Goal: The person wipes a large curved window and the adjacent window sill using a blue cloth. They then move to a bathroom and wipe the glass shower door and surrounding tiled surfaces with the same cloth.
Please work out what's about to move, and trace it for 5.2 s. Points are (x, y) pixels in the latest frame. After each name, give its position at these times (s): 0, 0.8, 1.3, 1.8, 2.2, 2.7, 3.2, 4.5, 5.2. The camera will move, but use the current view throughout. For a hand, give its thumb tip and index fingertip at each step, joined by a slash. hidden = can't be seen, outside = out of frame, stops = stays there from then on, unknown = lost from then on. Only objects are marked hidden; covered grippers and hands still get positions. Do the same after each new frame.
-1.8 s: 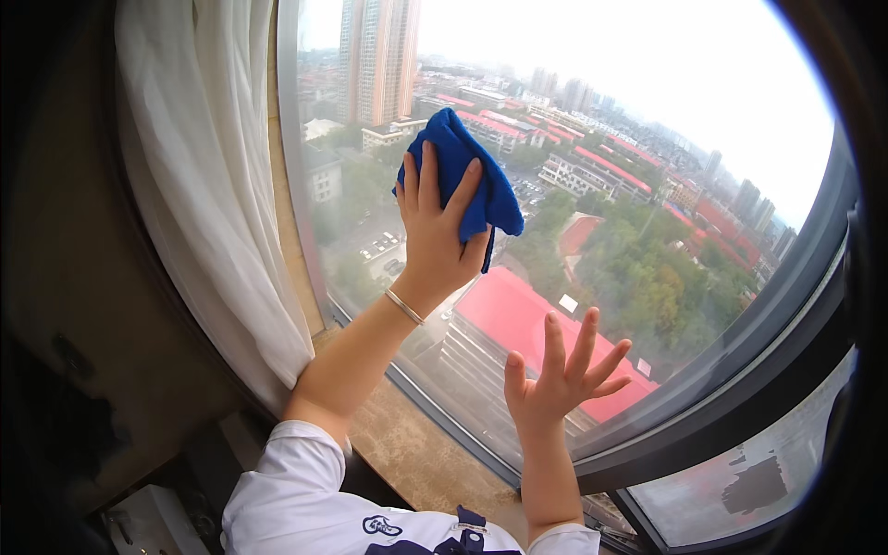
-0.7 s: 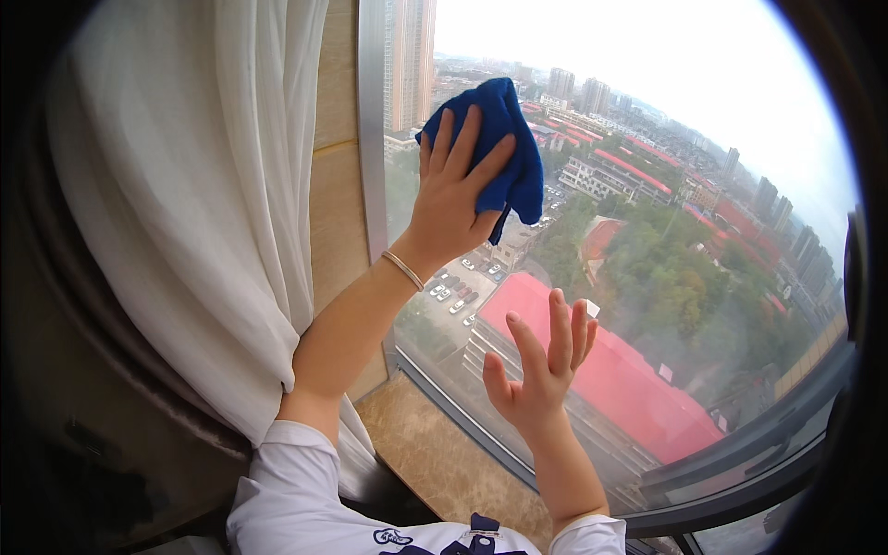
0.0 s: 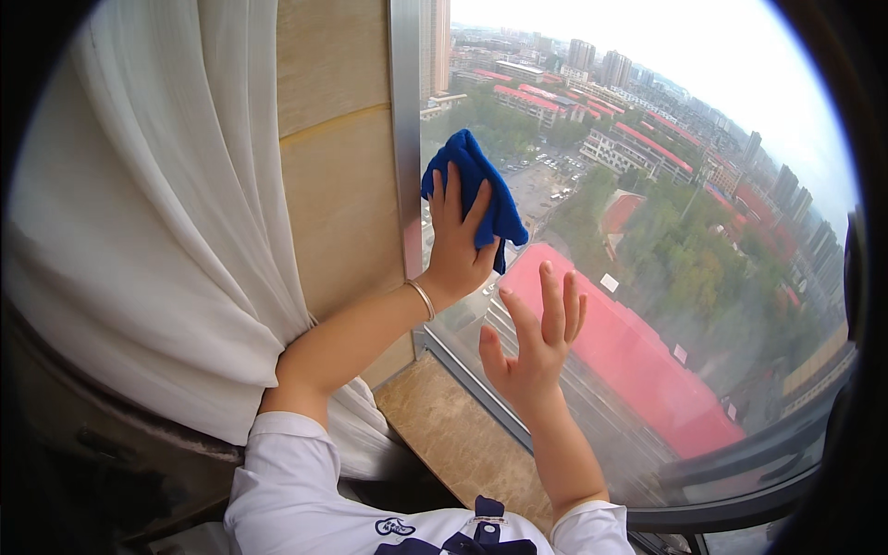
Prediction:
blue cleaning cloth: (473, 191) (476, 308) (569, 149) (571, 22) (699, 125) (745, 296) (579, 349) (446, 318) (457, 308)
left hand: (498, 236)/(495, 187) (475, 338)/(493, 321) (594, 212)/(575, 114) (623, 74)/(606, 5) (701, 198)/(741, 150) (735, 355)/(772, 341) (552, 389)/(566, 373) (427, 324)/(435, 309) (430, 356)/(442, 340)
right hand: (486, 327)/(499, 293) (475, 364)/(486, 336) (529, 374)/(543, 343) (658, 316)/(685, 282) (698, 363)/(726, 335) (686, 386)/(728, 348) (562, 392)/(592, 360) (448, 344)/(442, 321) (455, 329)/(450, 308)

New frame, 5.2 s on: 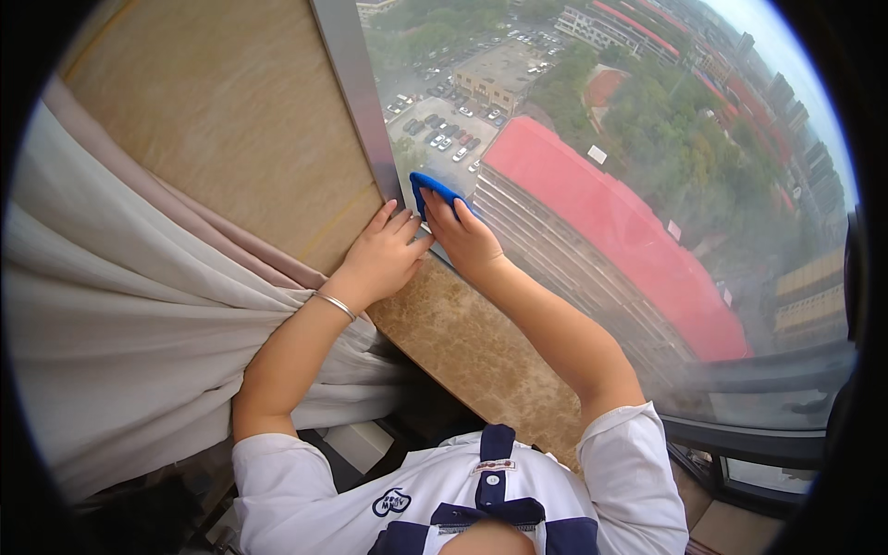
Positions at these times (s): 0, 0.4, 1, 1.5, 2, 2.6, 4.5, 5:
blue cleaning cloth: (441, 197) (498, 267) (458, 236) (434, 175) (431, 241) (435, 253) (448, 320) (469, 292)
left hand: (417, 259)/(429, 238) (423, 276)/(436, 255) (421, 278)/(434, 253) (421, 284)/(435, 261) (415, 310)/(425, 290) (417, 303)/(433, 276) (446, 398)/(470, 375) (420, 321)/(438, 300)
right hand: (442, 222)/(432, 198) (502, 291)/(492, 265) (468, 260)/(457, 234) (441, 211)/(435, 183) (435, 274)/(430, 252) (416, 289)/(417, 257) (434, 352)/(422, 331) (449, 313)/(459, 284)

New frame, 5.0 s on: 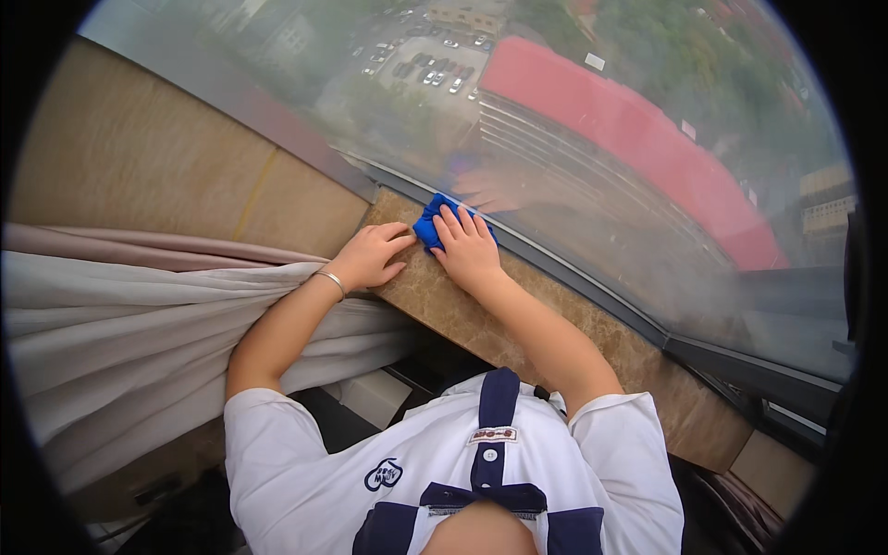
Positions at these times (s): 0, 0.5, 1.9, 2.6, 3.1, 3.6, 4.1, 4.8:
blue cleaning cloth: (450, 225) (557, 290) (581, 231) (583, 246) (566, 177) (489, 93) (610, 104) (789, 138)
left hand: (400, 266)/(415, 240) (460, 287)/(483, 254) (622, 259)/(645, 241) (628, 262)/(627, 232) (647, 210)/(590, 148) (616, 127)/(490, 49) (716, 173)/(684, 66) unknown
right hand: (433, 251)/(437, 218) (531, 310)/(542, 276) (644, 309)/(647, 294) (651, 325)/(652, 267) (648, 313)/(646, 255) (639, 329)/(637, 262) (655, 362)/(647, 293) (711, 402)/(713, 341)

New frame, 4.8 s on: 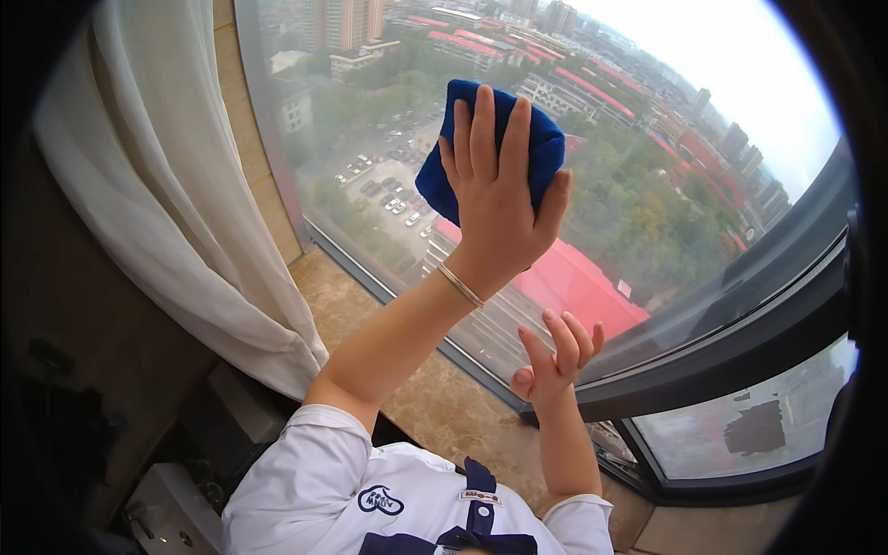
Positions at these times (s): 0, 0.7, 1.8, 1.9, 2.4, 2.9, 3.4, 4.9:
blue cleaning cloth: (491, 155) (525, 212) (436, 287) (413, 250) (415, 305) (482, 367) (521, 433) (482, 458)
left hand: (565, 209)/(538, 140) (584, 230)/(550, 174) (471, 299)/(449, 271) (447, 258)/(419, 230) (418, 294)/(396, 286) (500, 379)/(475, 352) (512, 455)/(526, 429) (497, 481)/(505, 461)
right hand: (519, 375)/(516, 331) (554, 386)/(554, 344) (469, 353)/(469, 327) (460, 349)/(459, 324) (449, 352)/(448, 334) (495, 427)/(497, 411) (548, 462)/(550, 453) (518, 476)/(523, 466)

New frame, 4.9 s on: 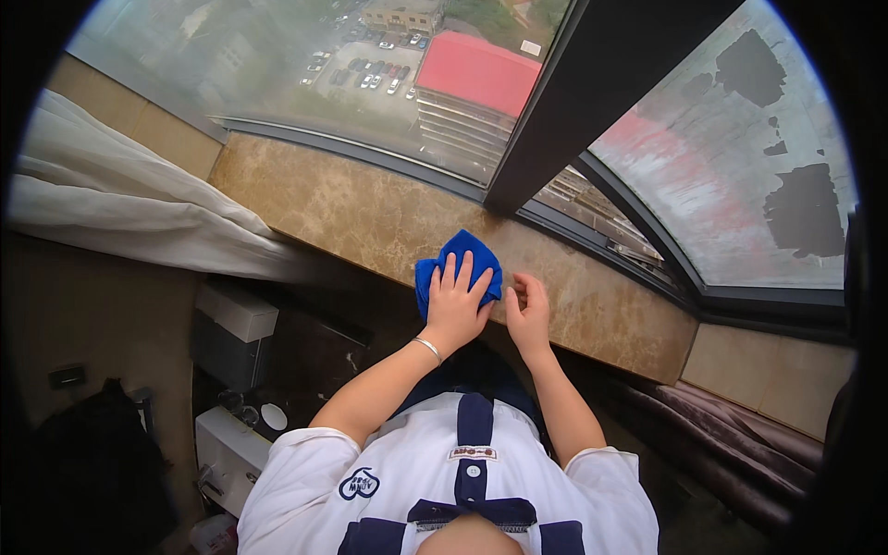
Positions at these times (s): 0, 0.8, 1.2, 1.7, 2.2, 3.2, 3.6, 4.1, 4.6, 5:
blue cleaning cloth: (459, 276) (596, 182) (557, 89) hidden (545, 86) outside hidden (554, 105) outside (526, 153)
left hand: (486, 302)/(487, 274) (570, 277)/(571, 239) (545, 223)/(531, 182) (671, 86)/outside (586, 153)/(539, 82) (590, 107)/(543, 28) (674, 70)/outside (612, 115)/(571, 32) (629, 115)/(599, 26) (540, 167)/(501, 113)
right hand: (510, 292)/(515, 277) (587, 196)/(590, 170) (533, 118)/(569, 59) unknown

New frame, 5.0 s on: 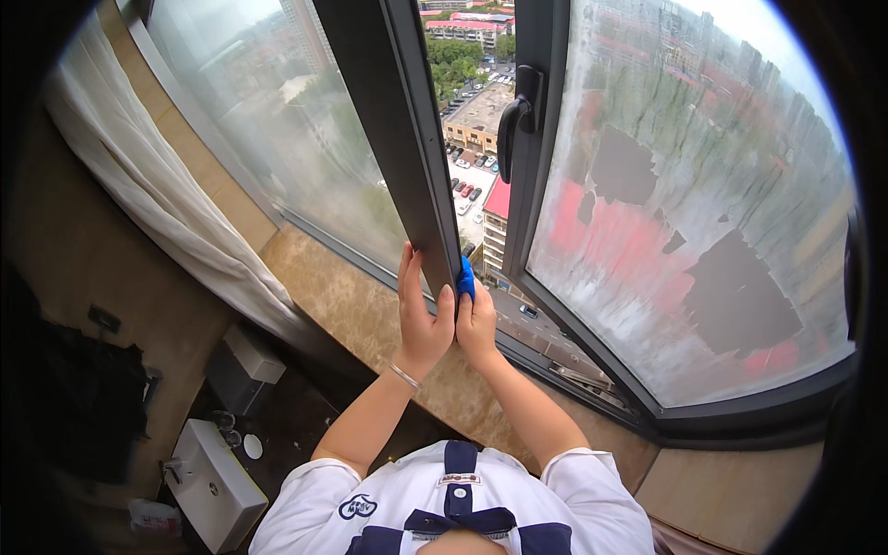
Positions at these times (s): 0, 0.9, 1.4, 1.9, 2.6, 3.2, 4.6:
blue cleaning cloth: (466, 282) (466, 326) (467, 333) (464, 309) (466, 338) (546, 322) (643, 80)
left hand: (442, 289)/(414, 250) (436, 319)/(413, 285) (435, 332)/(411, 300) (428, 351)/(404, 325) (417, 363)/(396, 342) (542, 312)/(522, 260) (525, 133)/(520, 139)
right hand: (463, 292)/(464, 270) (468, 318)/(467, 309) (482, 310)/(482, 310) (472, 314)/(469, 297) (467, 334)/(453, 317) (561, 322)/(559, 294) (612, 108)/(588, 65)

